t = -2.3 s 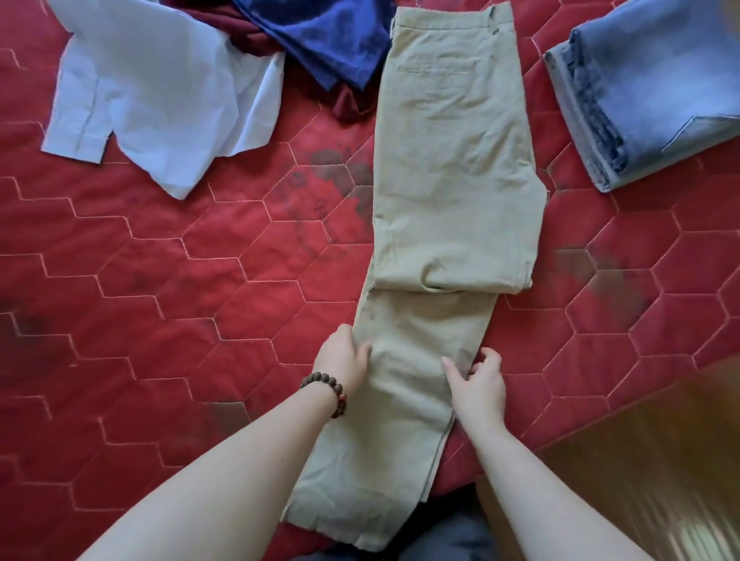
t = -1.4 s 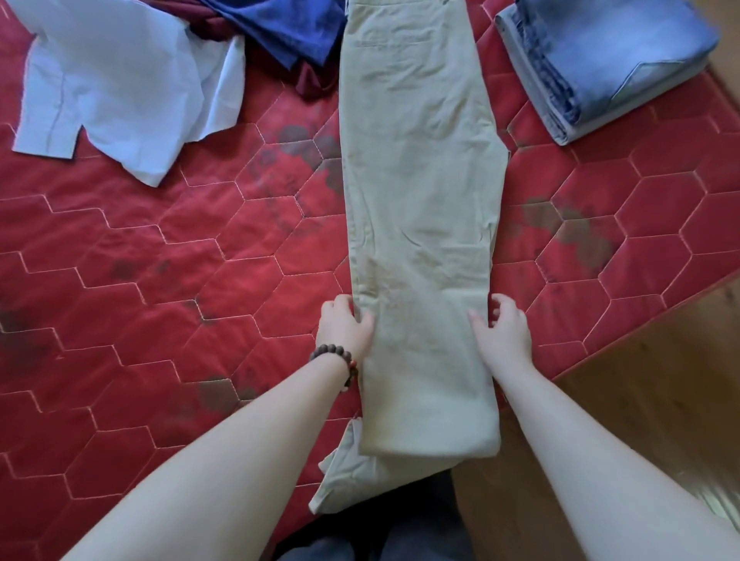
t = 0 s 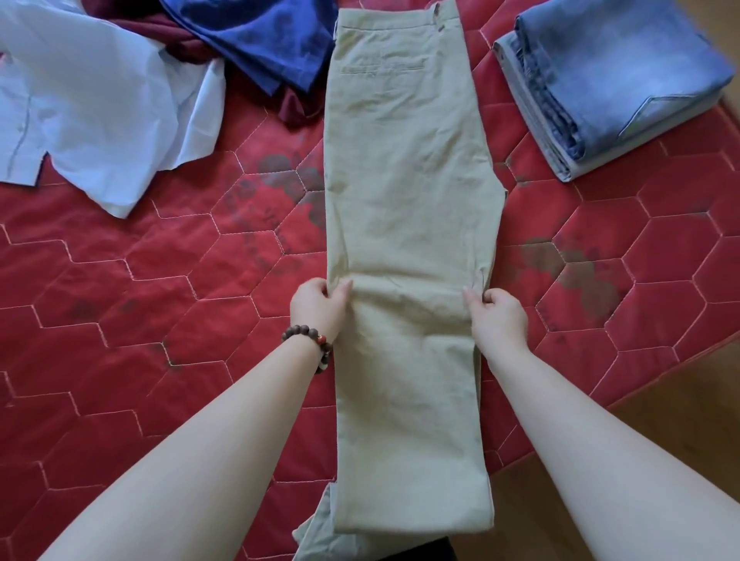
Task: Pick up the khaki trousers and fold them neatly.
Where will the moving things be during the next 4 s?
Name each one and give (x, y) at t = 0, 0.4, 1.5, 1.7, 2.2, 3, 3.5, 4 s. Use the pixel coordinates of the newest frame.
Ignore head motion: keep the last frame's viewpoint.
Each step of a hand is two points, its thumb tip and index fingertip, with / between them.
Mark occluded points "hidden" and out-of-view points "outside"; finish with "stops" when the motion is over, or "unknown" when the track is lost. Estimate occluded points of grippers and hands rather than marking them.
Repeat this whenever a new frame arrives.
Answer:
khaki trousers: (409, 266) (407, 281) (411, 315) (412, 298) (419, 274) (423, 258) stops
left hand: (344, 279)/(336, 299) (351, 337)/(334, 356) (355, 422)/(341, 388) (386, 343)/(382, 304) (332, 284)/(342, 260) (347, 271)/(328, 233) (372, 179)/(351, 138) (374, 161)/(351, 119)
right hand: (468, 288)/(482, 313) (452, 338)/(468, 367) (465, 459)/(464, 425) (403, 373)/(400, 334) (392, 304)/(385, 283) (339, 238)/(321, 209) (394, 180)/(385, 148) (371, 103)/(367, 69)

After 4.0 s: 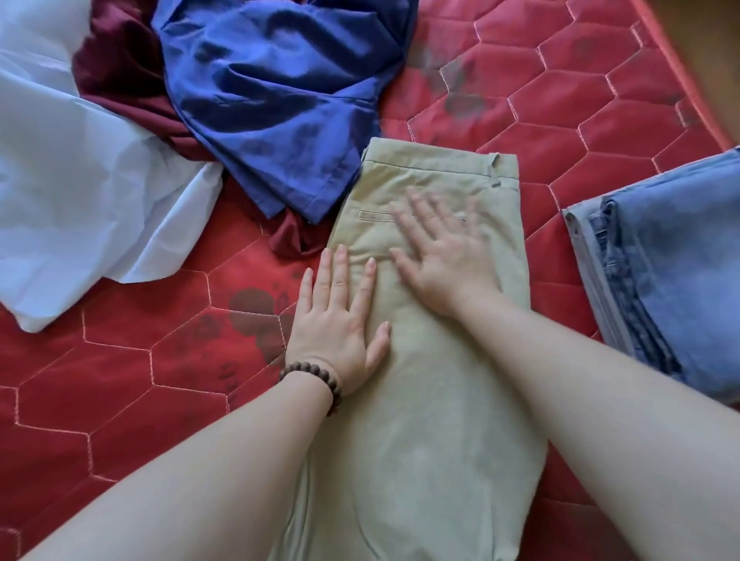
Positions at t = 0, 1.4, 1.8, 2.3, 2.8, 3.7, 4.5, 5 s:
khaki trousers: (428, 376) (428, 376) (385, 415) (397, 471) outside outside (411, 550) (417, 494)
left hand: (384, 321)/(366, 261) outside/(344, 546) outside outside outside outside outside outside
right hand: (395, 247)/(399, 203) outside outside outside outside outside unknown

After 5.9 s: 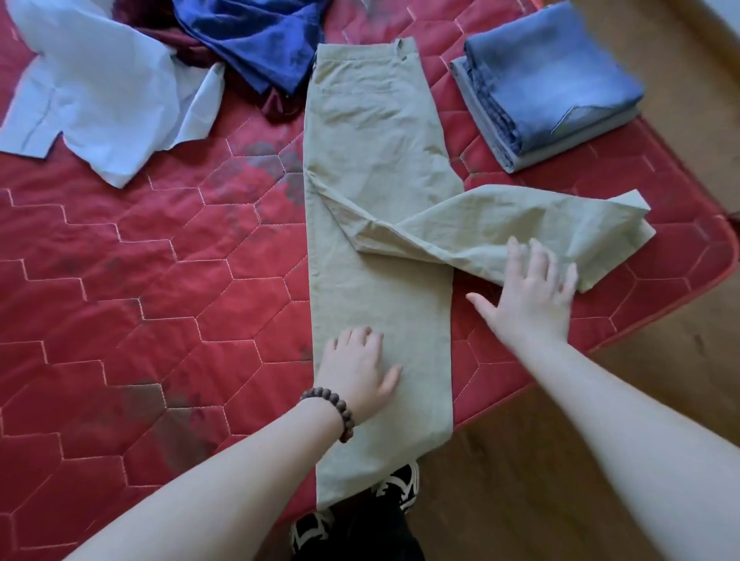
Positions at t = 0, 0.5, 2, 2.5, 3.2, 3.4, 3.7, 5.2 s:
khaki trousers: (387, 249) (389, 261) (385, 299) (383, 318) (389, 284) (388, 283) (388, 281) (382, 321)
left hand: (402, 358)/(382, 329) (401, 321)/(402, 319) (324, 499)/(326, 503) (323, 532)/(319, 525) (318, 305)/(311, 307) (323, 300)/(317, 314) (306, 304)/(304, 315) (295, 496)/(319, 464)
right hand: (479, 294)/(518, 251) (420, 373)/(432, 368) (426, 524)/(420, 508) (417, 555)/(423, 539) (439, 330)/(456, 314) (438, 321)/(441, 324) (434, 320)/(440, 331) outside/(461, 490)

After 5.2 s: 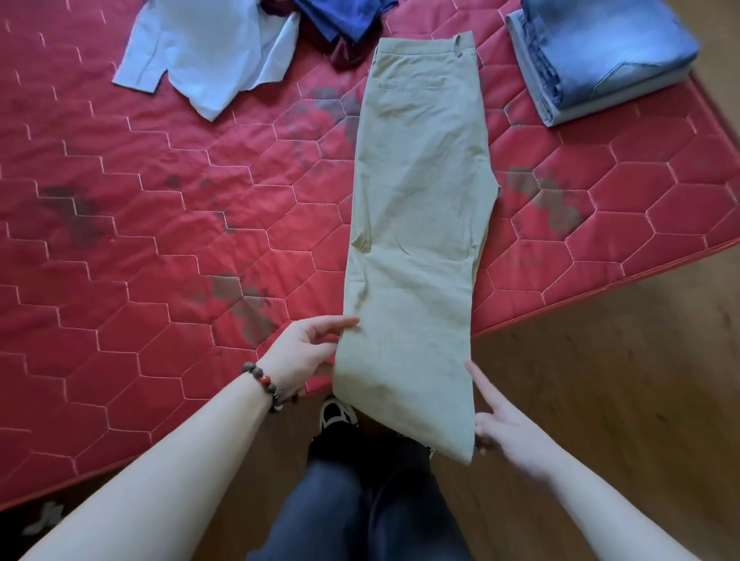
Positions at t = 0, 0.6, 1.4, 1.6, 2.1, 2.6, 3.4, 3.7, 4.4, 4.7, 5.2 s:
khaki trousers: (416, 243) (435, 190) (416, 192) (413, 190) (413, 200) (414, 188) (414, 179) (413, 194) stops
left hand: (341, 346)/(361, 325) (357, 153)/(358, 172) (364, 254)/(366, 247) (360, 259)/(357, 252) (359, 265)/(362, 261) (361, 255)/(357, 263) (353, 231)/(362, 242) (356, 273)/(361, 270) (386, 264)/(389, 241) (391, 257)/(377, 225) (406, 142)/(401, 109)
right hand: (474, 429)/(463, 359) (483, 166)/(477, 176) (447, 258)/(456, 244) (449, 258)/(453, 245) (422, 266)/(401, 240) (443, 53)/(454, 41) (447, 247)/(443, 247) (441, 285)/(439, 284) (410, 269)/(411, 244) (418, 264)/(433, 238) (429, 145)/(433, 119)

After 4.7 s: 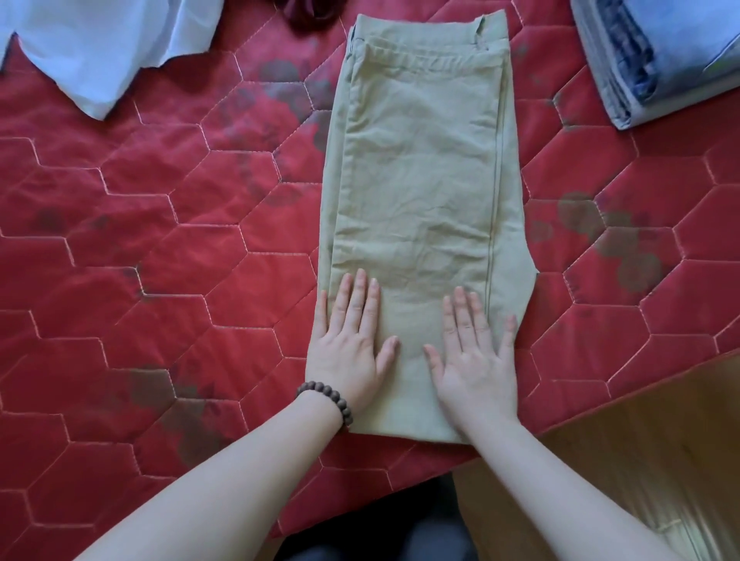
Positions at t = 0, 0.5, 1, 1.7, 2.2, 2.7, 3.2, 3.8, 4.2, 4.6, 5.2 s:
khaki trousers: (420, 231) (420, 231) (420, 231) (440, 202) (436, 231) (436, 231) (438, 233) (436, 243) (437, 235) (435, 251) (436, 235)
left hand: (392, 333)/(369, 283) (409, 155)/(400, 100) (398, 101)/(388, 45) (379, 10)/(360, 10) (406, 114)/(398, 65) (361, 229)/(355, 185) (385, 366)/(378, 368) (382, 368)/(378, 377) (386, 265)/(386, 240) (380, 190)/(380, 180) (366, 161)/(362, 150)
right hand: (432, 344)/(452, 300) (443, 157)/(448, 116) (458, 83)/(466, 41) (442, 11)/(450, 3) (432, 122)/(435, 76) (509, 253)/(514, 226) (519, 365)/(509, 347) (515, 366)/(518, 374) (499, 246)/(497, 222) (479, 185)/(476, 180) (482, 138)/(486, 129)

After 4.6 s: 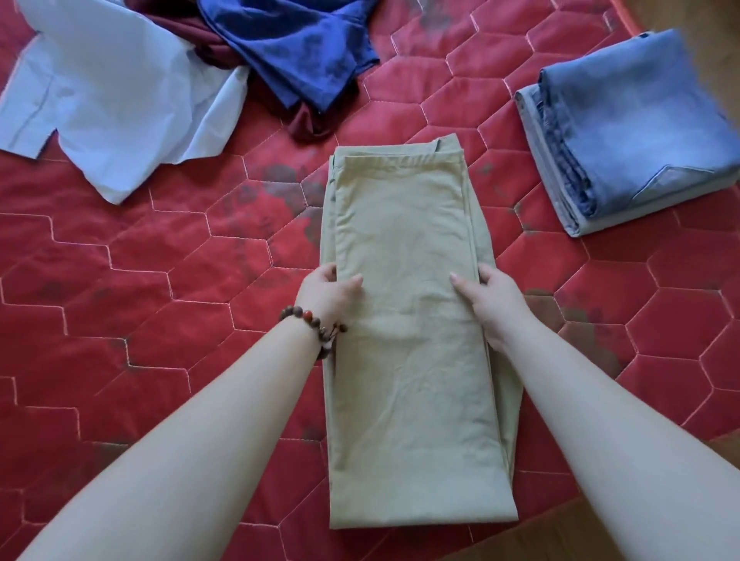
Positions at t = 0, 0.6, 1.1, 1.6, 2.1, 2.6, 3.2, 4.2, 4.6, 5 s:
khaki trousers: (413, 330) (413, 316) (415, 310) (415, 310) (415, 310) (415, 310) (415, 310) (415, 310) (415, 310) (413, 316)
left hand: (361, 278)/(362, 269) (349, 252)/(347, 242) (390, 350)/(386, 309) (413, 476)/(401, 413) (396, 308)/(390, 265) (395, 196)/(387, 165) (400, 198)/(387, 160) (403, 497)/(401, 426) (339, 432)/(351, 389) (316, 338)/(367, 319)
right hand: (449, 279)/(447, 274) (452, 238)/(456, 229) (406, 346)/(403, 312) (423, 445)/(432, 394) (405, 309)/(407, 272) (402, 187)/(401, 155) (411, 181)/(421, 149) (410, 461)/(413, 405) (507, 415)/(490, 375) (508, 327)/(461, 313)

